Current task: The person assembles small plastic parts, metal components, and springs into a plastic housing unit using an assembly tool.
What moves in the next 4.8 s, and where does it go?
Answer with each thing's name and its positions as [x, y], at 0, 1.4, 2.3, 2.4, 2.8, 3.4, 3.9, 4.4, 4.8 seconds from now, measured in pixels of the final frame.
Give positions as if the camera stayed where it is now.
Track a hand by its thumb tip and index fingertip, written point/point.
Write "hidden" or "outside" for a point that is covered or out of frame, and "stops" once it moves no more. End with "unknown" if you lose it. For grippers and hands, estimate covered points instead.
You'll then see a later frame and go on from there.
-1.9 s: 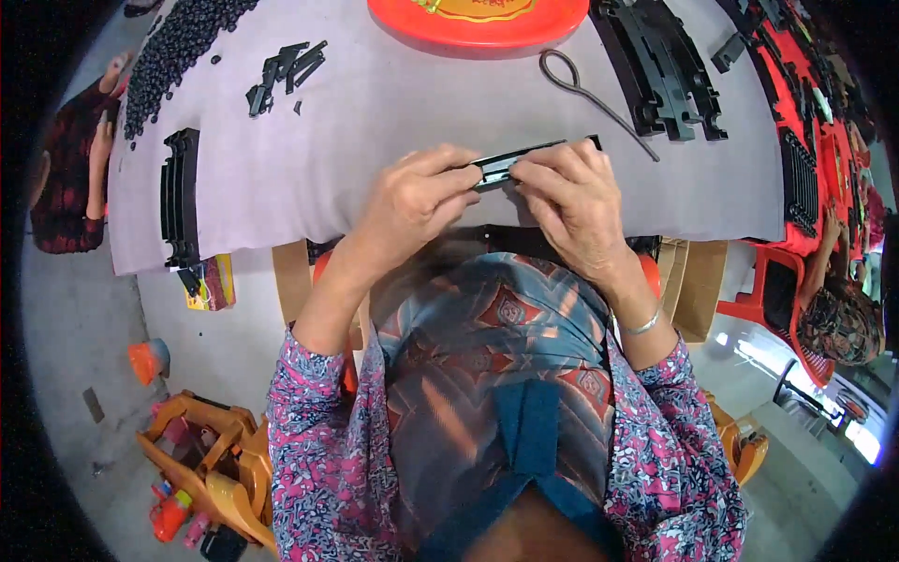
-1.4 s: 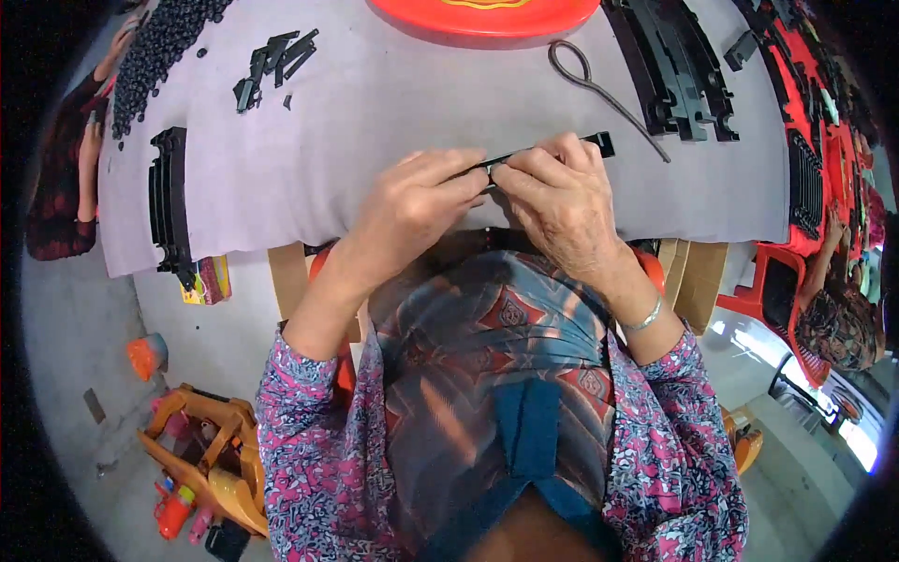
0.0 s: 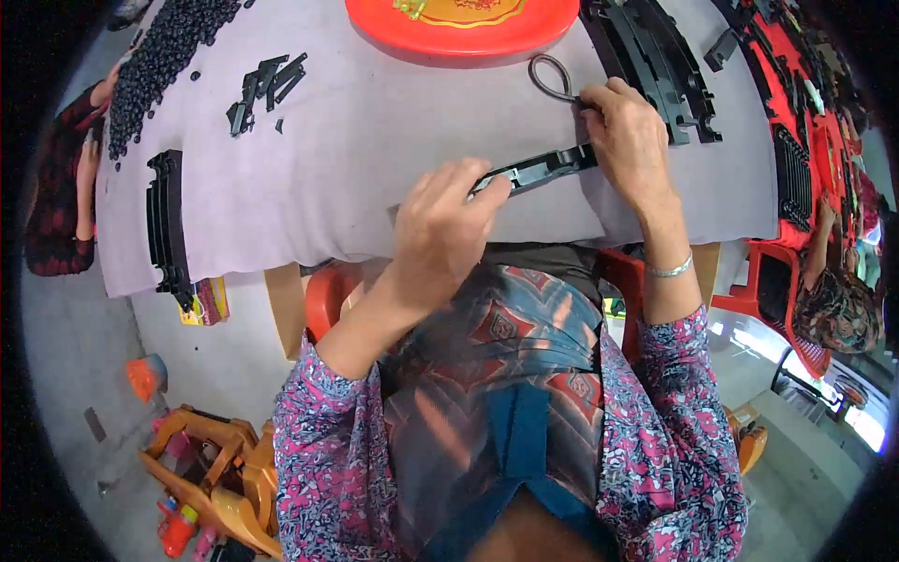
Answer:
metal rod tool with loop handle: [579, 101] [634, 108] [569, 164] [573, 160] [569, 151] [592, 128] [627, 128] [624, 126] [626, 148]
right hand: [592, 114]/[588, 96] [663, 70]/[625, 118] [541, 133]/[546, 162] [546, 153]/[545, 166] [542, 100]/[546, 165] [592, 90]/[587, 150] [638, 72]/[620, 147] [630, 68]/[621, 152] [634, 100]/[617, 171]

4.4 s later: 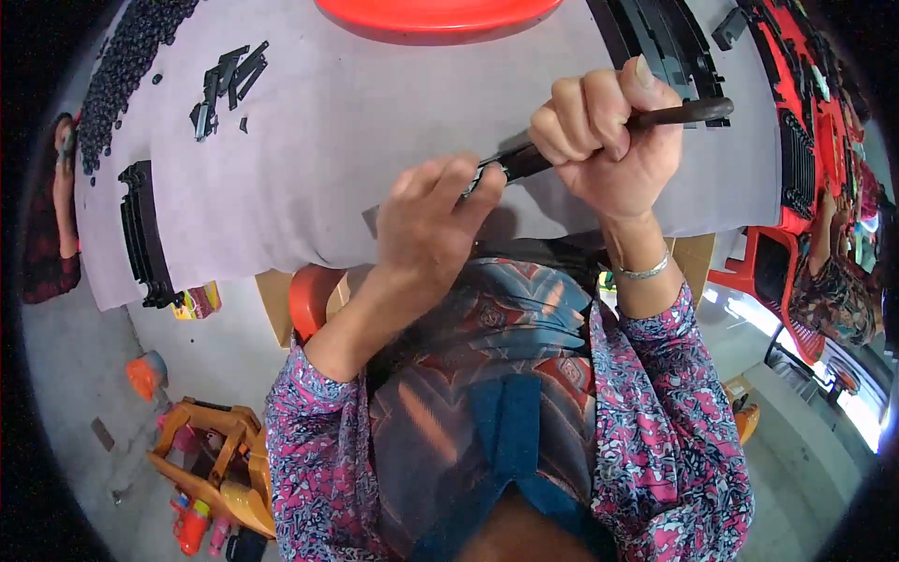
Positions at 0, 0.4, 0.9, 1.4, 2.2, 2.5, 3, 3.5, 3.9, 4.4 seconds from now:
long black plastic housing: [499, 166] [502, 165] [505, 166] [504, 165] [500, 163] [495, 169] [475, 187] [369, 221] [495, 166] [494, 166]
metal rod tool with loop handle: [634, 121] [632, 143] [649, 133] [644, 134] [616, 131] [586, 150] [572, 185] [561, 236] [628, 126] [617, 143]
left hand: [475, 202]/[497, 172] [476, 202]/[499, 171] [467, 198]/[504, 175] [476, 202]/[501, 171] [484, 192]/[492, 171] [484, 197]/[497, 177] [478, 207]/[495, 176] [477, 216]/[487, 190] [479, 197]/[495, 175] [477, 202]/[495, 175]
right hand: [645, 53]/[626, 146] [646, 88]/[620, 165] [670, 72]/[635, 154] [661, 74]/[632, 155] [618, 56]/[605, 152] [565, 110]/[547, 144] [535, 142]/[530, 169] [524, 200]/[517, 197] [648, 72]/[619, 154] [628, 78]/[607, 166]

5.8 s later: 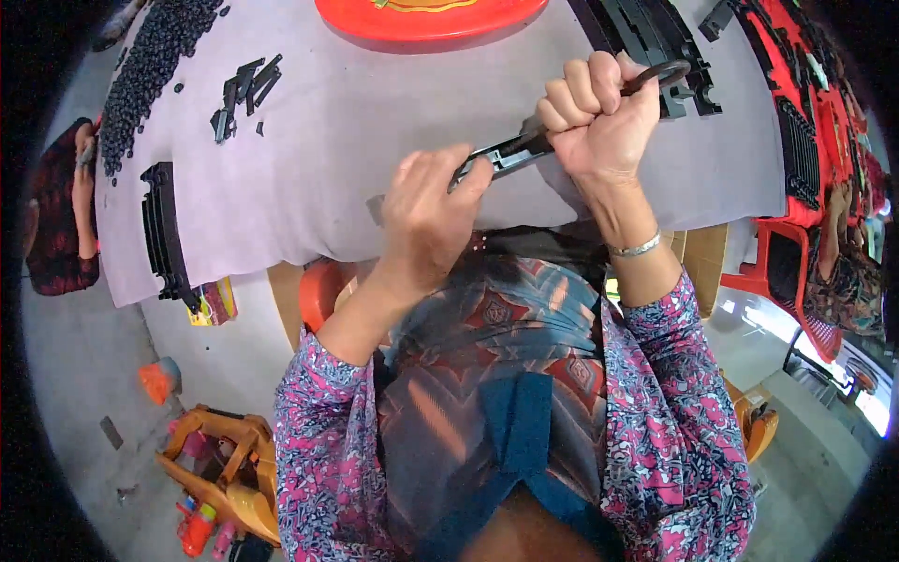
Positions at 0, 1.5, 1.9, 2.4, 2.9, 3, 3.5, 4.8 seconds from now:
metal rod tool with loop handle: [628, 87] [621, 119] [614, 114] [594, 106] [583, 111] [593, 111] [591, 106] [560, 68]
right hand: [630, 53]/[613, 104] [632, 67]/[608, 133] [628, 59]/[606, 133] [599, 54]/[591, 124] [574, 47]/[583, 135] [629, 82]/[590, 133] [595, 50]/[589, 117] [552, 20]/[546, 91]

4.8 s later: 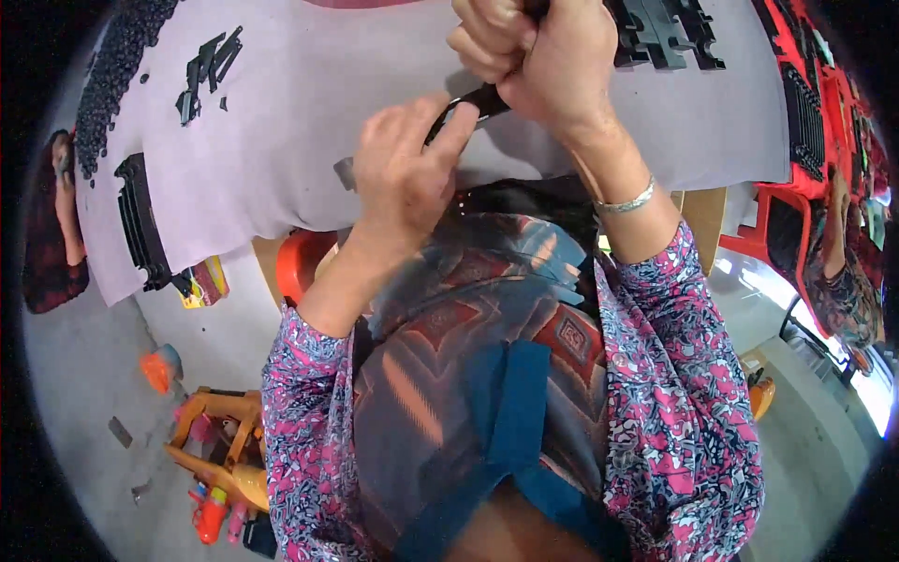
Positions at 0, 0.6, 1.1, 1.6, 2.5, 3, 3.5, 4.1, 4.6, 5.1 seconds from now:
metal rod tool with loop handle: [537, 7] [565, 47] [589, 76] [531, 44] [514, 48] [524, 43] [517, 57] [537, 38] [600, 29] hidden
right hand: outside/[522, 33] outside/[562, 64] [584, 53]/[560, 107] [544, 21]/[527, 80] [443, 79]/[514, 86] [490, 2]/[525, 84] [484, 17]/[503, 67] outside/[539, 69] outside/[583, 47] outside/[605, 45]

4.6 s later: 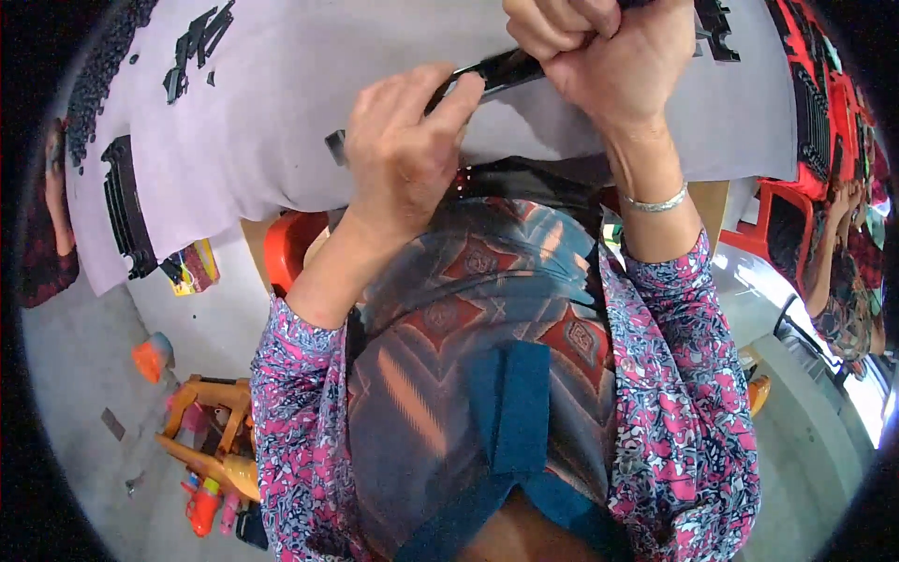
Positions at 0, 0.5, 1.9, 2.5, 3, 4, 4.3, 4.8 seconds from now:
right hand: outside/[610, 19] outside/[633, 20] outside/[597, 16] outside/[613, 10] outside/[631, 22] outside/[621, 18] outside/[606, 17] outside/[616, 17]

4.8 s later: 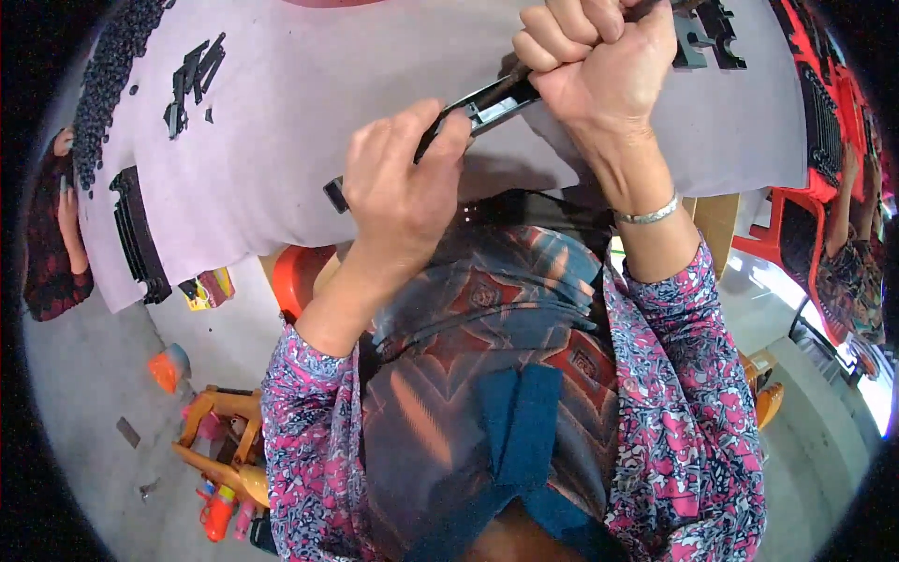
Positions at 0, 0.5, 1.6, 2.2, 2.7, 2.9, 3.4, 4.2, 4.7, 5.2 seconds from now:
long black plastic housing: [466, 115] [464, 111] [469, 107] [470, 110] [476, 118] [447, 133] [438, 148] [451, 149] stops
metal rod tool with loop handle: [636, 11] [618, 5] [619, 21] [600, 34] [714, 21] [738, 22] [619, 93] [570, 112] [565, 121] [578, 111]
left hand: [442, 137]/[458, 115] [445, 133]/[458, 116] [447, 137]/[475, 110] [454, 135]/[468, 114] [463, 149]/[464, 109] [439, 174]/[423, 111] [437, 165]/[421, 137] [447, 163]/[434, 136] [456, 169]/[432, 131] [462, 162]/[443, 114]
right hand: outside/[614, 35] outside/[600, 25] outside/[611, 47] outside/[589, 49] outside/[693, 45] outside/[724, 51] [554, 75]/[537, 85] [513, 103]/[506, 103] [505, 110]/[493, 107] [530, 87]/[516, 86]

